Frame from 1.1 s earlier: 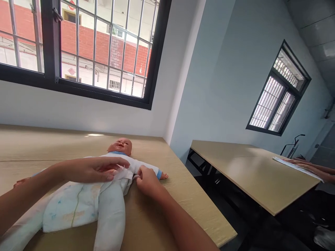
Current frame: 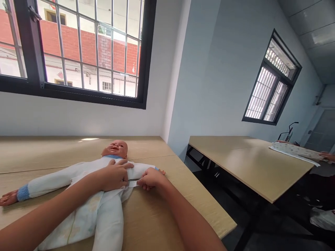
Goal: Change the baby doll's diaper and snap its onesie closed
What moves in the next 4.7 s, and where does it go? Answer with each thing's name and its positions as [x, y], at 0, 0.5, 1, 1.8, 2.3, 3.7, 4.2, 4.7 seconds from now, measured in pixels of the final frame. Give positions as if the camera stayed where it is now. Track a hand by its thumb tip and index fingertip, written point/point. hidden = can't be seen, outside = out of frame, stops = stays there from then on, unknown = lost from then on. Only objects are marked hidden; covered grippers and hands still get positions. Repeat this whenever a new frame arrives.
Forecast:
white printed diaper: [84, 213] [77, 208] [75, 205] [91, 209] [99, 206] [96, 210] [95, 208] [89, 201]
right hand: [139, 185]/[142, 186] [139, 187]/[143, 187] [138, 186]/[142, 187] [138, 186]/[144, 188] [134, 186]/[138, 188] [121, 181]/[129, 181] [121, 180]/[124, 179] [123, 178]/[123, 173]

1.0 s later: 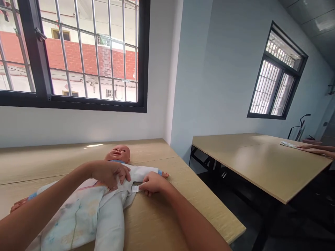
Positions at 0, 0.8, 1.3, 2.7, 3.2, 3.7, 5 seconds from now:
white printed diaper: [80, 211] [95, 214] [103, 212] [100, 216] [99, 214] [93, 207] [94, 204]
left hand: [115, 191]/[120, 186] [129, 177]/[128, 180] [126, 184]/[127, 190] [129, 192]/[133, 181] [130, 200]/[132, 179] [101, 163]/[103, 164] [74, 199]/[86, 189]
right hand: [141, 190]/[145, 191] [141, 190]/[146, 192] [137, 191]/[141, 192] [123, 186]/[131, 186] [124, 184]/[126, 184] [125, 183]/[125, 177] [112, 193]/[117, 186]

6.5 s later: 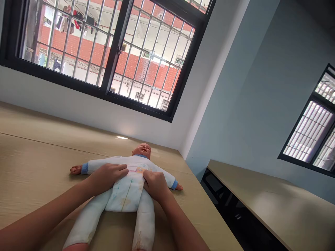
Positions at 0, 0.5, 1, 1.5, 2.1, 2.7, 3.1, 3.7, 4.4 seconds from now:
left hand: [120, 172]/[121, 178] [116, 174]/[117, 177] [117, 174]/[118, 176] [128, 182]/[134, 168] [129, 174]/[128, 175] [132, 168]/[128, 175] [111, 169]/[112, 168] [135, 170]/[129, 170] [134, 169]/[128, 171]
right hand: [145, 180]/[145, 182] [149, 181]/[145, 180] [150, 179]/[148, 176] [141, 182]/[145, 173] [149, 174]/[150, 177] [147, 176]/[150, 179] [149, 178]/[145, 176] [149, 175]/[146, 176] [163, 182]/[160, 181]

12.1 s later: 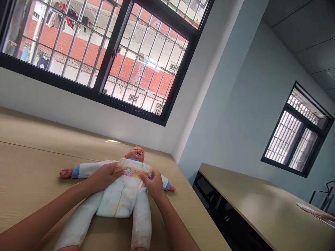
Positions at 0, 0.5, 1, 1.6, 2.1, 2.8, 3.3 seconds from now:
white printed diaper: [124, 189] [123, 192] [118, 200] [117, 203] [117, 206] stops
right hand: [139, 175]/[140, 173] [139, 174]/[143, 178] [149, 196]/[152, 192] [151, 191]/[152, 192] unknown

